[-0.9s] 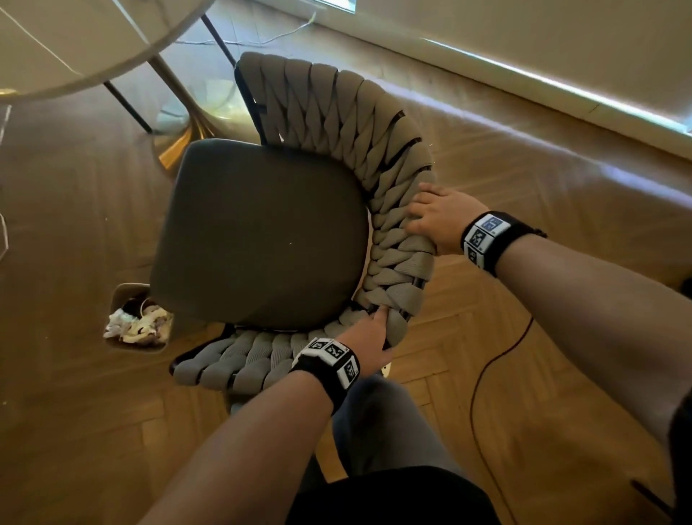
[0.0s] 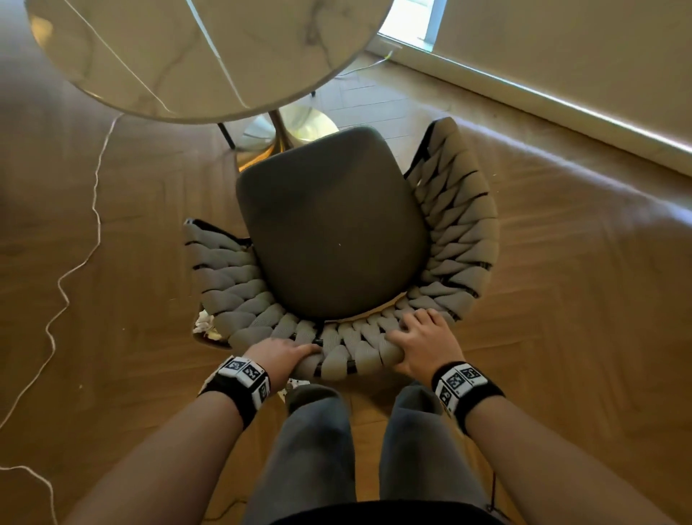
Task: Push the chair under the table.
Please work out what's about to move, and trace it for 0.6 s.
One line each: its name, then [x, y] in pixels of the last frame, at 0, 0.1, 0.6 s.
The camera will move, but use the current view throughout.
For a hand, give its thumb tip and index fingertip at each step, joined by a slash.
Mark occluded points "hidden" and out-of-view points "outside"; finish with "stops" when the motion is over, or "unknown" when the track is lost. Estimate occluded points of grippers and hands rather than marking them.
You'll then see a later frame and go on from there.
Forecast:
gray chair with woven backrest: [341, 251] [336, 249] [315, 221]
left hand: [303, 372]/[324, 342] [306, 382]/[318, 342] [290, 338]/[289, 313]
right hand: [398, 367]/[397, 342] [385, 365]/[385, 339] [347, 330]/[354, 310]

